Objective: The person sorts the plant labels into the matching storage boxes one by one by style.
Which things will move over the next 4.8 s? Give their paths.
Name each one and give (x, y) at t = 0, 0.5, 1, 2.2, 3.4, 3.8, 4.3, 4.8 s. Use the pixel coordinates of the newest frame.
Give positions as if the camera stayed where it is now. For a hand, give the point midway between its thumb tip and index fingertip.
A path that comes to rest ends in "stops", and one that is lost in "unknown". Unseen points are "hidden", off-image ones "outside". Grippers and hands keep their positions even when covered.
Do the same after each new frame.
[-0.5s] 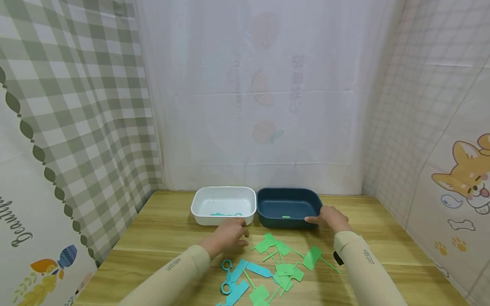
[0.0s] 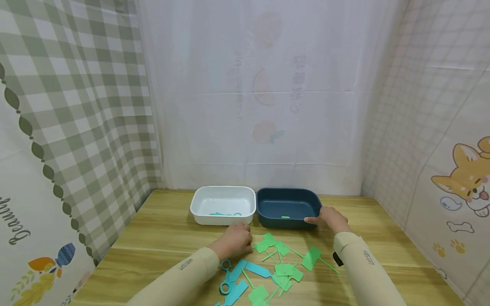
blue ring-top plant label: (230, 281) (230, 281) (230, 281) (230, 281) (233, 278) (235, 265) (237, 226) (226, 204)
left hand: (253, 252) (250, 247) (251, 246) (234, 264) (229, 262) (228, 248) (226, 219) (215, 205)

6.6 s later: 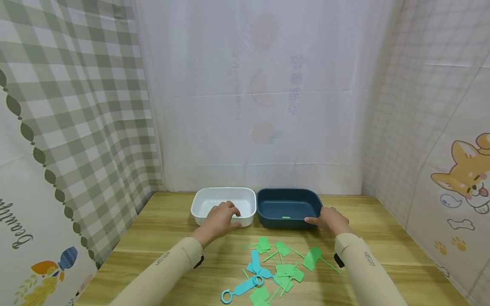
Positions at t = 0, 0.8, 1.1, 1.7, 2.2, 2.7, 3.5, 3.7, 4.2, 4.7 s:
green T-shaped plant label: (263, 242) (263, 242) (264, 242) (264, 242) (264, 241) (265, 242) (266, 239) (268, 234) (270, 220) (275, 210)
left hand: (245, 223) (262, 246) (264, 249) (266, 249) (267, 248) (268, 247) (269, 245) (273, 240) (275, 223) (280, 213)

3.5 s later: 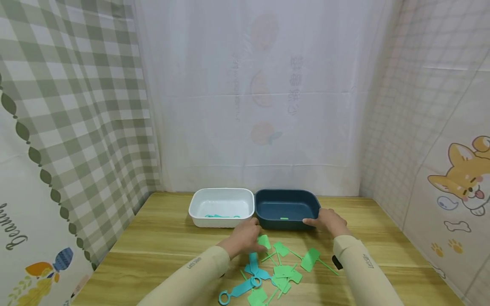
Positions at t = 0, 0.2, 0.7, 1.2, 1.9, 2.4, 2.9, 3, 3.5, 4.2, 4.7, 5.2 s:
green T-shaped plant label: (264, 241) (267, 236) (269, 221) (273, 211) (282, 218) stops
left hand: (267, 246) (271, 241) (273, 224) (279, 214) (282, 212) (276, 213) (270, 221) (269, 224) (269, 252) (260, 268) (241, 263) (239, 266)

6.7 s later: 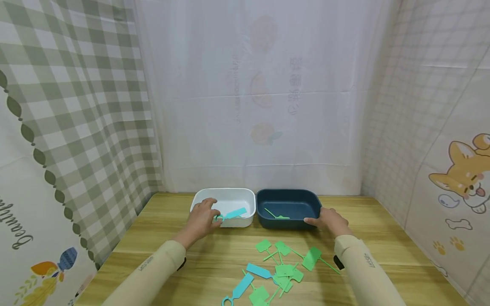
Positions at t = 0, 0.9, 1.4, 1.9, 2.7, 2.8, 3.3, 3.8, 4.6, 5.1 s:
blue ring-top plant label: (235, 213) (226, 206) (231, 215) stops
blue ring-top plant label: (243, 285) (243, 285) (243, 285) (243, 285) (243, 285) (243, 285) (244, 282) (242, 274) (239, 273) (238, 271)
left hand: (225, 221) (216, 213) (221, 212) (228, 216) (248, 260) (248, 270) (245, 289) (240, 278) (222, 277) (222, 276)

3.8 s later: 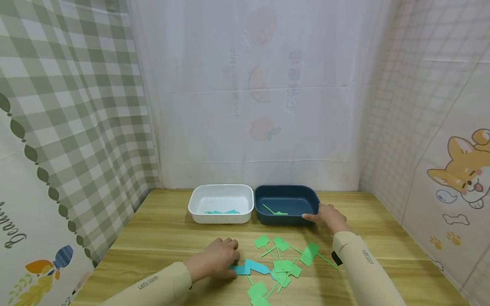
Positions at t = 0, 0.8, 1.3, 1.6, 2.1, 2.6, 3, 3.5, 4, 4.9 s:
blue ring-top plant label: (240, 270) (237, 270) (237, 268) (237, 263) (234, 240) (224, 212) (220, 201) (222, 208) stops
left hand: (238, 274) (221, 273) (221, 273) (221, 266) (220, 245) (211, 218) (209, 208) (209, 203) (204, 208) (202, 213)

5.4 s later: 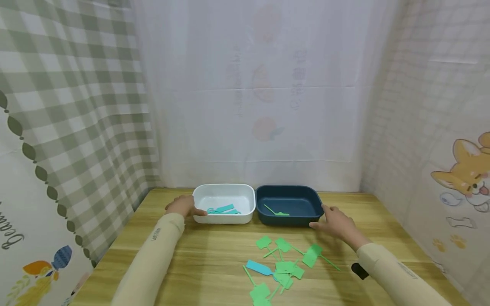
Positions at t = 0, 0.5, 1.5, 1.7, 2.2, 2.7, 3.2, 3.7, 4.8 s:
green T-shaped plant label: (309, 259) (309, 259) (309, 255) (308, 255) (308, 254) (307, 254) (307, 254) (308, 249) (303, 218)
right hand: (323, 217) (317, 253) (314, 262) (313, 261) (311, 258) (310, 257) (309, 257) (311, 251) (307, 220)

